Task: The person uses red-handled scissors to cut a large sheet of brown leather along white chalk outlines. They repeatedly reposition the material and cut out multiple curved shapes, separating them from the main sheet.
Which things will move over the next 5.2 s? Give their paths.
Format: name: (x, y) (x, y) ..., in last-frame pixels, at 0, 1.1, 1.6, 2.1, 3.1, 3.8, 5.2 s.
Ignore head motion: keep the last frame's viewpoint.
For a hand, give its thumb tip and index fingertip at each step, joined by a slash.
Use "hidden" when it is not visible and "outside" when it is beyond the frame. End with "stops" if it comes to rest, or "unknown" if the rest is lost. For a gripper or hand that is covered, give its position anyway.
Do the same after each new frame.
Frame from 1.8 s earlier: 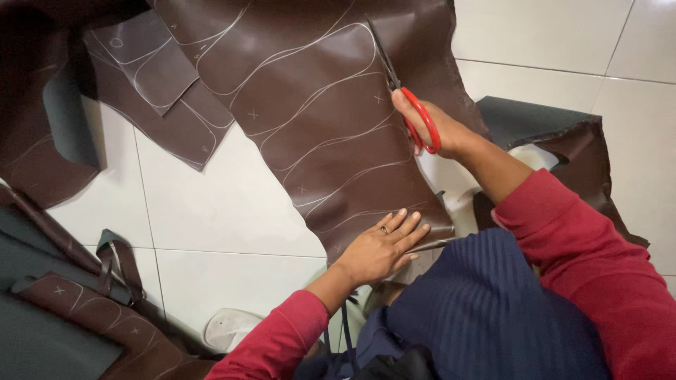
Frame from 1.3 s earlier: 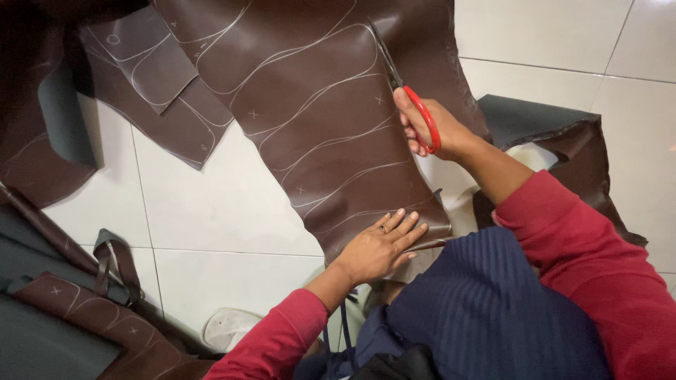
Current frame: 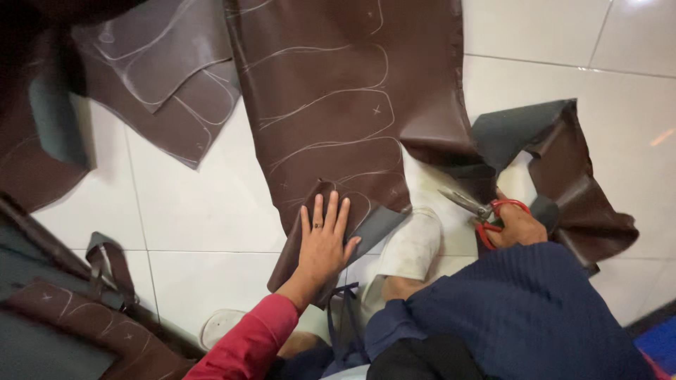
red-handled scissors: (488, 214) (423, 201) (410, 178) (410, 176) (411, 165) (409, 139) (414, 96)
large brown leather sheet with chalk outlines: (333, 100) (329, 116) (329, 117) (327, 116) (330, 116) (331, 116) (325, 111)
left hand: (360, 236)/(346, 196) (389, 241)/(390, 234) (391, 243)/(391, 236) (391, 243)/(391, 236) (382, 230)/(379, 199) (386, 235)/(384, 203) (385, 239)/(384, 208)
right hand: (481, 224)/(499, 211) (426, 198)/(411, 223) (409, 175)/(405, 201) (409, 172)/(403, 198) (408, 162)/(406, 189) (407, 134)/(403, 164) (405, 86)/(405, 124)

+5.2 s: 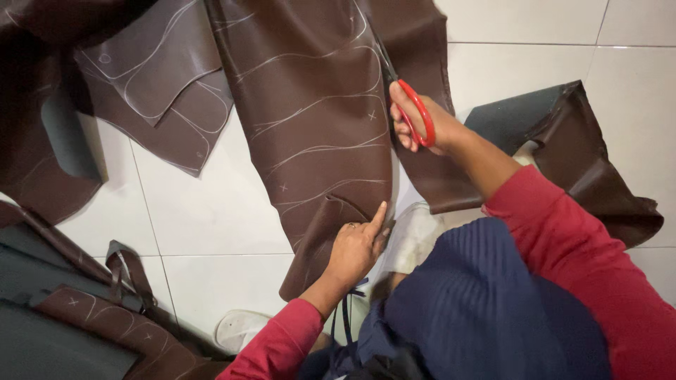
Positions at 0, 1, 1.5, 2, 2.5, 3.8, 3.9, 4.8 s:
red-handled scissors: (400, 89) (391, 52) (391, 51) (377, 28) (383, 34) outside outside outside
large brown leather sheet with chalk outlines: (317, 111) (312, 95) (306, 89) (300, 87) (300, 82) (301, 62) stops
right hand: (389, 79)/(395, 117) (379, 36)/(384, 84) (380, 38)/(389, 85) (369, 8)/(370, 61) (371, 10)/(373, 66) outside/(365, 12) outside/(364, 7) outside

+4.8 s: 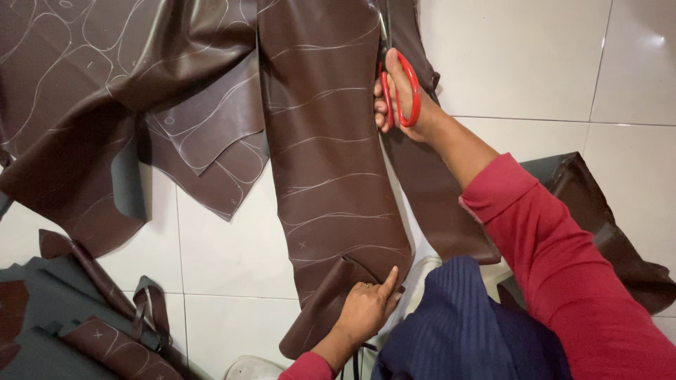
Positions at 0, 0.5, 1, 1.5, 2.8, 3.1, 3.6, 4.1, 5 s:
red-handled scissors: (391, 65) (393, 59) (394, 47) (409, 121) (387, 202) stops
large brown leather sheet with chalk outlines: (325, 132) (329, 129) (330, 129) (333, 146) (283, 186) stops
left hand: (398, 297)/(394, 269) (397, 296)/(393, 269) (396, 296)/(391, 269) (383, 282)/(372, 248) (342, 216)/(324, 207) (343, 213)/(324, 206) (335, 203)/(331, 208) (338, 202)/(335, 216) (340, 204)/(339, 210)
right hand: (393, 39)/(376, 88) (390, 38)/(387, 87) (395, 22)/(384, 76) (401, 118)/(409, 145) (382, 210)/(404, 218) (383, 211)/(403, 220) (379, 211)/(402, 218) (380, 209)/(404, 220) (380, 211)/(407, 221)

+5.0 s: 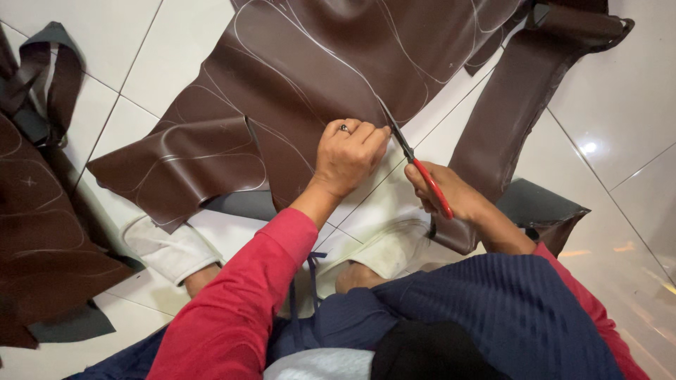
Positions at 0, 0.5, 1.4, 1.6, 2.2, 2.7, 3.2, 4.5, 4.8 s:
red-handled scissors: (414, 161) (414, 161) (411, 147) (412, 148) (412, 133) (414, 129) (418, 113) (400, 92) (396, 87)
large brown leather sheet with chalk outlines: (343, 58) (349, 59) (352, 54) (352, 54) (360, 50) (362, 52) (369, 48) (372, 34) (374, 27)
left hand: (386, 133)/(380, 138) (382, 135)/(380, 131) (385, 143)/(380, 140) (384, 143)/(380, 140) (384, 147)/(381, 142) (381, 149)/(378, 146) (380, 153)/(377, 150) (386, 163)/(383, 158) (388, 161)/(385, 158)
right hand: (406, 165)/(418, 189) (406, 167)/(423, 191) (406, 147)/(419, 177) (406, 149)/(418, 179) (407, 137)/(422, 164) (409, 134)/(430, 162) (413, 123)/(436, 147) (394, 100)/(422, 122) (391, 93)/(419, 119)

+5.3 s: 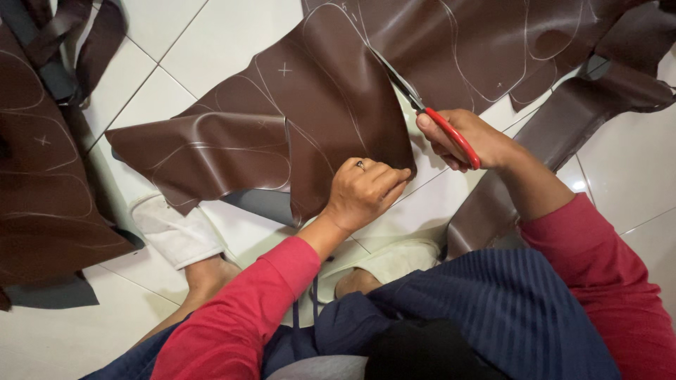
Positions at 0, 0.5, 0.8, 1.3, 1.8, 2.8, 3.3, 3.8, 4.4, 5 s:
red-handled scissors: (425, 110) (424, 113) (413, 106) (407, 102) (400, 69) (408, 107) (399, 141) (398, 208) (482, 232) (574, 254)
large brown leather sheet with chalk outlines: (423, 47) (424, 47) (425, 47) (433, 43) (462, 19) outside (512, 20) (497, 84) (503, 86) (485, 94)
smaller brown leather piece with chalk outlines: hidden hidden hidden hidden (290, 122) (235, 95) (125, 88) outside (24, 135) (24, 135)
left hand: (406, 180)/(404, 176) (406, 179)/(403, 177) (405, 181)/(403, 178) (406, 183)/(402, 180) (405, 190)/(403, 184) (250, 110)/(235, 76) unknown
right hand: (419, 115)/(439, 147) (416, 118)/(437, 148) (407, 110)/(424, 140) (399, 106)/(417, 140) (392, 75)/(403, 107) (408, 115)/(432, 96) (410, 147)/(420, 144) (397, 223)/(408, 203) (480, 235)/(496, 231) (569, 250)/(569, 259)

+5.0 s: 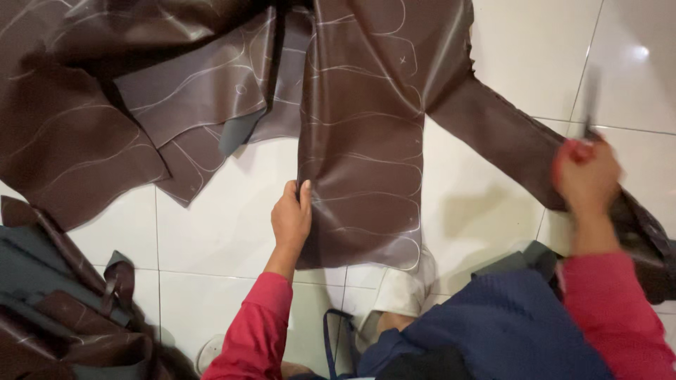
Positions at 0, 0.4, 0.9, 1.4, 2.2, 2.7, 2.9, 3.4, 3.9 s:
red-handled scissors: (579, 142) (484, 50) (492, 55) (519, 69) (516, 79) (518, 79) (516, 77) (519, 77) (509, 83)
large brown leather sheet with chalk outlines: (364, 116) (355, 99) (340, 82) (361, 115) (366, 102) (345, 124) (354, 126) (372, 116) (316, 123)
left hand: (307, 182)/(301, 190) (284, 129)/(262, 99) (271, 156)/(266, 137) (240, 288)/(237, 273) (266, 106)/(265, 102) (304, 185)/(290, 142) (245, 238)/(235, 202) (248, 210)/(241, 190) (414, 255)/(379, 207)
right hand: (569, 144)/(582, 149) (452, 72)/(482, 70) (454, 73)/(487, 68) (488, 81)/(511, 75) (485, 84)/(508, 87) (489, 87)/(511, 86) (489, 87)/(514, 83) (485, 88)/(515, 83) (477, 90)/(510, 92)

